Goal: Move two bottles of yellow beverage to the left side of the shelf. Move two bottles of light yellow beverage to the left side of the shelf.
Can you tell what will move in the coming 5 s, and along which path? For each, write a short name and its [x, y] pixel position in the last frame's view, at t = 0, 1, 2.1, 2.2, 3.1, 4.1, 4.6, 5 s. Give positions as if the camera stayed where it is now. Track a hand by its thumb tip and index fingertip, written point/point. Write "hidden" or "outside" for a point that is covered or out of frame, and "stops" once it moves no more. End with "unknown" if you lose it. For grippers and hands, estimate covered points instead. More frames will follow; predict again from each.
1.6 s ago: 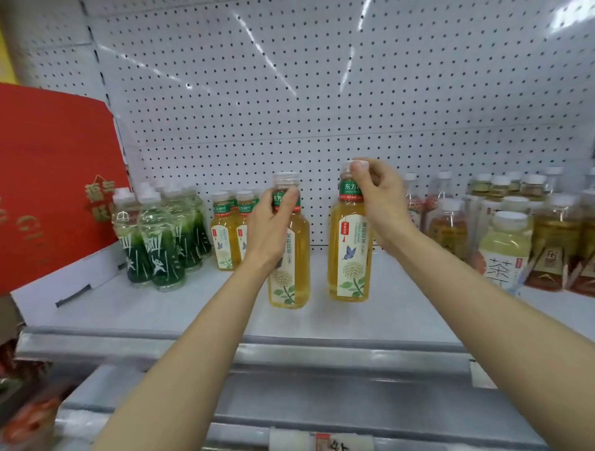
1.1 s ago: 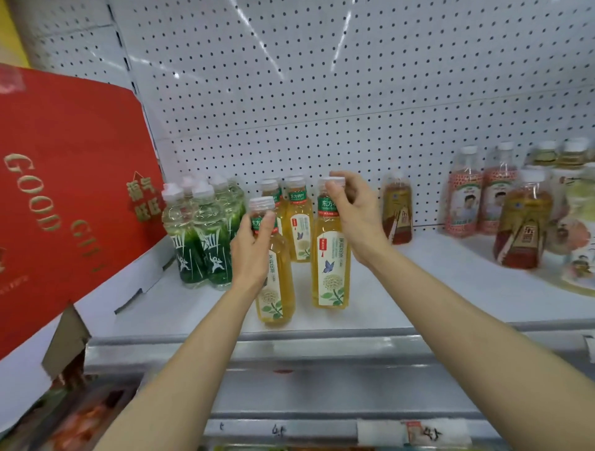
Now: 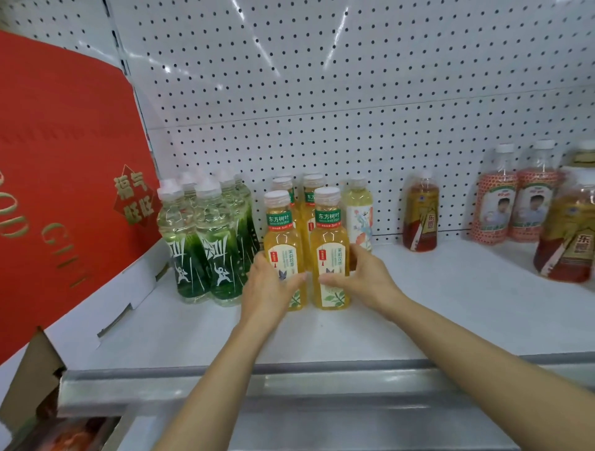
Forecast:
yellow tea bottle with green neck label: [330, 254] [317, 243] stops
light yellow Cha Pi tea bottle: outside outside outside outside outside [559, 272] [436, 277] [396, 270]
light yellow Cha Pi tea bottle: hidden outside outside outside outside outside [549, 268] [510, 264]
left hand: [306, 272]/[275, 261] [346, 280]/[321, 236] [592, 230]/[531, 212] outside/[523, 204] outside [590, 259]/[523, 249] [463, 267]/[406, 254] [419, 270]/[372, 252]
right hand: [319, 277]/[332, 251] [398, 281]/[416, 255] outside outside outside outside [546, 255]/[545, 214] [511, 312]/[508, 278]

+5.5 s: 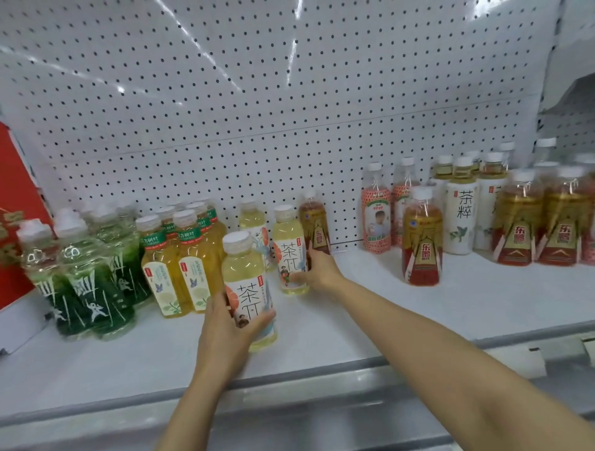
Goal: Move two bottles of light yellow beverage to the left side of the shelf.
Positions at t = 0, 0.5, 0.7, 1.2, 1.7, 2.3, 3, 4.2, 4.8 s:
light yellow Cha Pi tea bottle: [248, 292] [248, 275] [250, 264] [252, 250] [252, 245] [251, 239] stops
light yellow Cha Pi tea bottle: [290, 252] [281, 238] stops
left hand: [277, 309]/[242, 287] [275, 289]/[244, 276] [274, 277]/[243, 266] [268, 263]/[241, 256] [271, 277]/[239, 263] [419, 271]/[399, 243] outside outside/[577, 180] [539, 173]/[524, 173]
right hand: [289, 279]/[294, 260] [289, 261]/[295, 259] [276, 260]/[290, 256] [278, 255]/[289, 255] [303, 265]/[308, 246] [452, 277]/[459, 251] outside outside outside

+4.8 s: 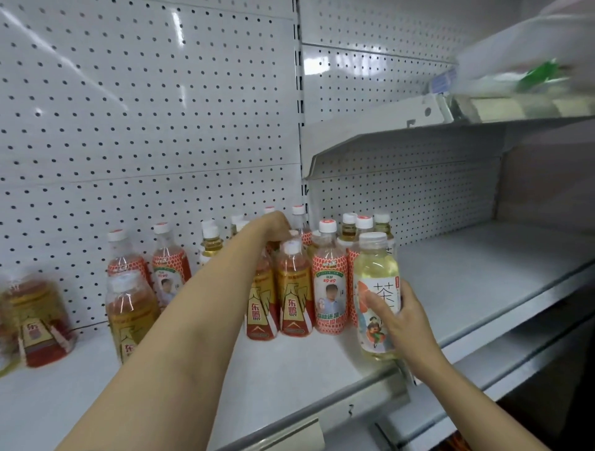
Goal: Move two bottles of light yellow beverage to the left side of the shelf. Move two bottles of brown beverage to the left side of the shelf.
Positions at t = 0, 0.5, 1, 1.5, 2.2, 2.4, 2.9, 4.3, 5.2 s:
light yellow Cha Pi tea bottle: [377, 298] [375, 295] [344, 292] [305, 339] outside outside outside outside outside
light yellow Cha Pi tea bottle: hidden [282, 225] [247, 187] [220, 315] outside outside outside outside outside
left hand: [290, 239]/[285, 237] [290, 189]/[279, 201] [255, 101]/[257, 130] [224, 212]/[204, 242] outside outside outside outside [28, 388]/outside
right hand: [366, 293]/[373, 279] [366, 293]/[369, 276] [334, 289]/[336, 272] [294, 341]/[294, 314] outside/[71, 413] outside outside outside [96, 404]/[117, 372]

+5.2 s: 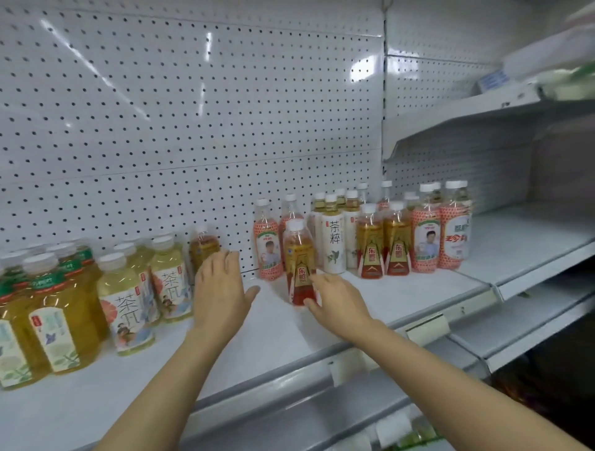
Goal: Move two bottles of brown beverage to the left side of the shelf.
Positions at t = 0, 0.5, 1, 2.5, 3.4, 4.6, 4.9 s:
light yellow Cha Pi tea bottle: hidden hidden hidden [427, 164] [430, 232] [333, 283] [254, 298]
brown Dongpeng drink bottle: [370, 243] [370, 243] [370, 243] [370, 243] [371, 244] [274, 289] [191, 307]
left hand: [256, 288]/[233, 255] [355, 257]/[335, 232] [391, 185]/[377, 171] [435, 117]/[429, 121] [387, 232]/[353, 223] [293, 257]/[261, 258] [214, 275]/[181, 273]
right hand: [307, 294]/[309, 279] [417, 278]/[417, 260] [432, 255]/[432, 240] [433, 167]/[433, 159] [422, 224]/[422, 215] [320, 280]/[324, 261] [235, 302]/[256, 270]

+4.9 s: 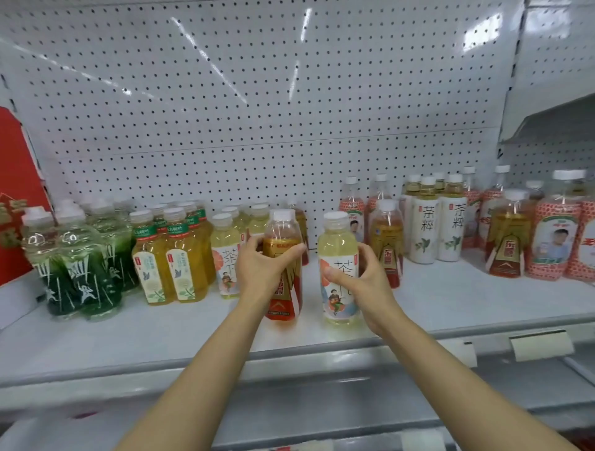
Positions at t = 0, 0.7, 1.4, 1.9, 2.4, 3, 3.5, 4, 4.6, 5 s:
light yellow Cha Pi tea bottle: [338, 270] [266, 256] stops
brown Dongpeng drink bottle: [283, 267] [214, 275] [238, 263] [309, 250] [322, 237] [317, 232] stops
left hand: [305, 242]/[276, 237] [230, 252]/[207, 246] [260, 240]/[236, 235] [305, 232]/[279, 203] [267, 251]/[262, 206] [268, 252]/[262, 206] [270, 247]/[265, 206] [380, 258]/[355, 237] [402, 245]/[380, 238] [401, 238]/[378, 233]
right hand: [322, 269]/[342, 244] [255, 254]/[268, 238] [268, 251]/[270, 238] [299, 272]/[315, 252] [315, 254]/[331, 238] [320, 249]/[324, 239] [326, 269]/[327, 248] [427, 281]/[427, 259] [520, 245]/[526, 216] [489, 206]/[503, 185]

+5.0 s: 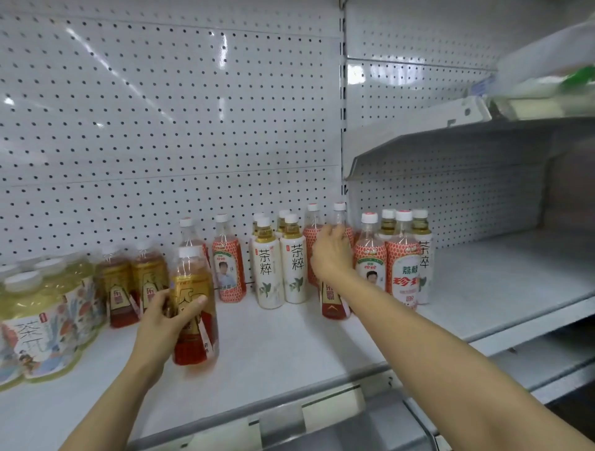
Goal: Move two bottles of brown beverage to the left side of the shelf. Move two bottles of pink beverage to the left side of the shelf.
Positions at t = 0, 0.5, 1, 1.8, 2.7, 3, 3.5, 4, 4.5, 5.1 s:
brown Dongpeng drink bottle: [194, 308] [137, 329] [97, 333] [114, 304] [119, 296] [108, 298] [105, 304] stops
brown Dongpeng drink bottle: [335, 279] [264, 302] [170, 326] [161, 299] [155, 294] [152, 295] stops
pink lychee drink bottle: [370, 259] [370, 259] [370, 259] [370, 259] [370, 259] [370, 259] [370, 259] [370, 259] [367, 270] [259, 295]
pink lychee drink bottle: [403, 265] [403, 265] [403, 265] [403, 265] [403, 265] [403, 265] [403, 265] [403, 265] [405, 267] [381, 271]
left hand: [204, 297]/[190, 289] [149, 313]/[125, 309] [113, 323]/[88, 317] [128, 336]/[94, 327] [130, 331]/[96, 329] [127, 334]/[75, 309] [165, 334]/[147, 304] [351, 283]/[338, 273] [384, 265]/[351, 249] [266, 278]/[244, 268]
right hand: [316, 248]/[330, 225] [255, 258]/[263, 235] [144, 284]/[156, 263] [126, 317]/[170, 291] [144, 332]/[173, 310] [149, 333]/[168, 311] [214, 319]/[226, 296] [370, 317]/[372, 296] [403, 292]/[432, 263] [358, 284]/[393, 270]

